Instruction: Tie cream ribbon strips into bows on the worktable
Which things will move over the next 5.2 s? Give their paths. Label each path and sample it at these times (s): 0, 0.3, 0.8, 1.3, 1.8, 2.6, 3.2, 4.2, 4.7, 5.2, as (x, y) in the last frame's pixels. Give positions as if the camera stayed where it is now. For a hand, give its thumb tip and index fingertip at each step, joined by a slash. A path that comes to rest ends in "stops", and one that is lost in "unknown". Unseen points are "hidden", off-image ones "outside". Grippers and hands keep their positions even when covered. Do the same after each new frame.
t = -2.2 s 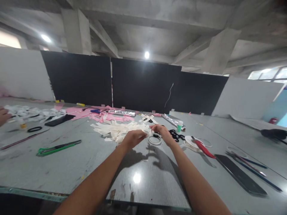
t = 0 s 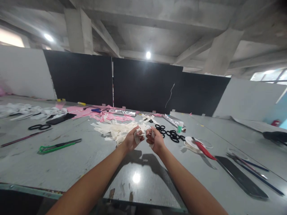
cream ribbon strip: (143, 131) (143, 130) (140, 129) (142, 129) (145, 129) (147, 134) (141, 130) (145, 130) (146, 140) (146, 131)
white elastic loop: (150, 134) (148, 133) (143, 131) hidden hidden (152, 138) hidden (153, 140) (155, 140) (152, 139)
left hand: (139, 126)/(138, 132) (139, 126)/(139, 129) (136, 126)/(137, 128) (139, 126)/(141, 127) (144, 131)/(144, 130) (145, 133)/(147, 138) (138, 124)/(142, 128) (138, 126)/(140, 128) (147, 137)/(147, 141) (143, 129)/(141, 135)
right hand: (151, 127)/(150, 132) (149, 127)/(148, 129) (147, 129)/(146, 126) (147, 129)/(145, 128) (149, 127)/(149, 128) (151, 126)/(151, 127) (149, 128)/(149, 130) (151, 127)/(151, 128) (156, 129)/(154, 129) (150, 131)/(151, 137)

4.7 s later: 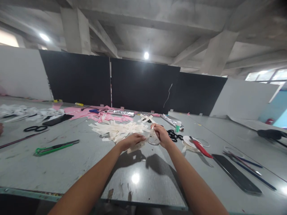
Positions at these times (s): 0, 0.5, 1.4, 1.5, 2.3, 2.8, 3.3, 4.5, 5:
cream ribbon strip: (144, 140) (144, 131) (141, 131) (140, 131) (143, 132) (142, 131) (145, 136) (142, 130) (140, 130)
white elastic loop: (154, 139) (150, 139) (144, 135) (144, 135) hidden hidden hidden hidden (149, 138)
left hand: (146, 137)/(146, 141) (141, 128)/(139, 135) (139, 126)/(140, 134) (139, 126)/(140, 134) (141, 129)/(141, 129) (144, 135)/(141, 126) (142, 134)/(144, 130) (139, 127)/(141, 124) (137, 126)/(138, 128)
right hand: (154, 128)/(153, 129) (148, 131)/(149, 137) (149, 126)/(148, 132) (148, 127)/(146, 132) (144, 129)/(142, 131) (142, 132)/(141, 132) (143, 132)/(142, 134) (146, 132)/(145, 135) (149, 128)/(146, 130)

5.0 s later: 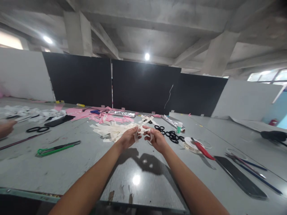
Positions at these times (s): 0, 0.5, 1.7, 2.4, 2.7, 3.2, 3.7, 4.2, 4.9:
cream ribbon strip: (141, 131) (140, 133) (140, 140) (142, 133) (141, 132) (141, 131) (142, 133) (145, 136) (143, 133)
left hand: (138, 127)/(139, 129) (138, 127)/(138, 130) (140, 126)/(139, 131) (140, 129)/(140, 133) (141, 129)/(140, 135) (138, 127)/(135, 132) (142, 137)/(143, 136) (146, 137)/(145, 134) (144, 135)/(143, 133)
right hand: (150, 129)/(147, 131) (148, 129)/(148, 132) (140, 137)/(142, 141) (150, 128)/(149, 131) (146, 131)/(146, 131) (144, 130)/(143, 132) (143, 133)/(140, 133) (145, 132)/(146, 131) (146, 132)/(145, 132)

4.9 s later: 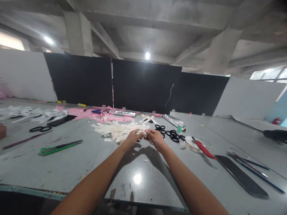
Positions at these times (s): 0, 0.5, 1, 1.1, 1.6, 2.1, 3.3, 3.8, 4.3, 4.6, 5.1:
left hand: (144, 134)/(144, 133) (144, 133)/(141, 136) (142, 130)/(143, 135) (141, 129)/(143, 134) (142, 129)/(143, 134) (143, 130)/(141, 136) (144, 132)/(142, 136) (144, 131)/(143, 130) (144, 132)/(144, 130) (145, 131)/(143, 128) (142, 130)/(141, 129)
right hand: (146, 131)/(145, 132) (142, 134)/(142, 136) (143, 132)/(143, 133) (143, 132)/(142, 132) (144, 132)/(143, 132) (144, 136)/(142, 138) (147, 135)/(146, 138) (147, 130)/(145, 131) (145, 131)/(143, 131) stops

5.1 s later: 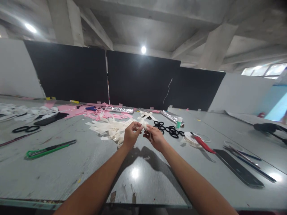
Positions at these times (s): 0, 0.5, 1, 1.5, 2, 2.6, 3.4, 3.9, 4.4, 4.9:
left hand: (143, 127)/(141, 126) (143, 128)/(141, 128) (142, 128)/(140, 130) (132, 122)/(132, 124) (142, 129)/(140, 131) (144, 130)/(142, 132) (140, 125)/(138, 127) (138, 125)/(136, 127) (145, 130)/(142, 132) (143, 128)/(141, 130)
right hand: (146, 128)/(144, 126) (145, 129)/(143, 129) (148, 127)/(148, 124) (148, 126)/(148, 127) (147, 127)/(147, 131) (144, 129)/(146, 131) (147, 128)/(145, 125) (144, 130)/(145, 126) (146, 128)/(146, 131) (148, 126)/(150, 130)

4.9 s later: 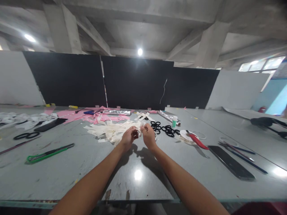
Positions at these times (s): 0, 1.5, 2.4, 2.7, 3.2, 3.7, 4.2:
left hand: (137, 128)/(136, 130) (140, 131)/(138, 133) (139, 127)/(136, 127) (142, 130)/(142, 132) (143, 130)/(141, 134) (139, 129)/(138, 133) (136, 127)/(135, 133)
right hand: (142, 126)/(144, 130) (144, 127)/(143, 129) (148, 124)/(145, 127) (143, 126)/(143, 129) (145, 126)/(145, 128) (142, 126)/(142, 129) (136, 132)/(139, 136)

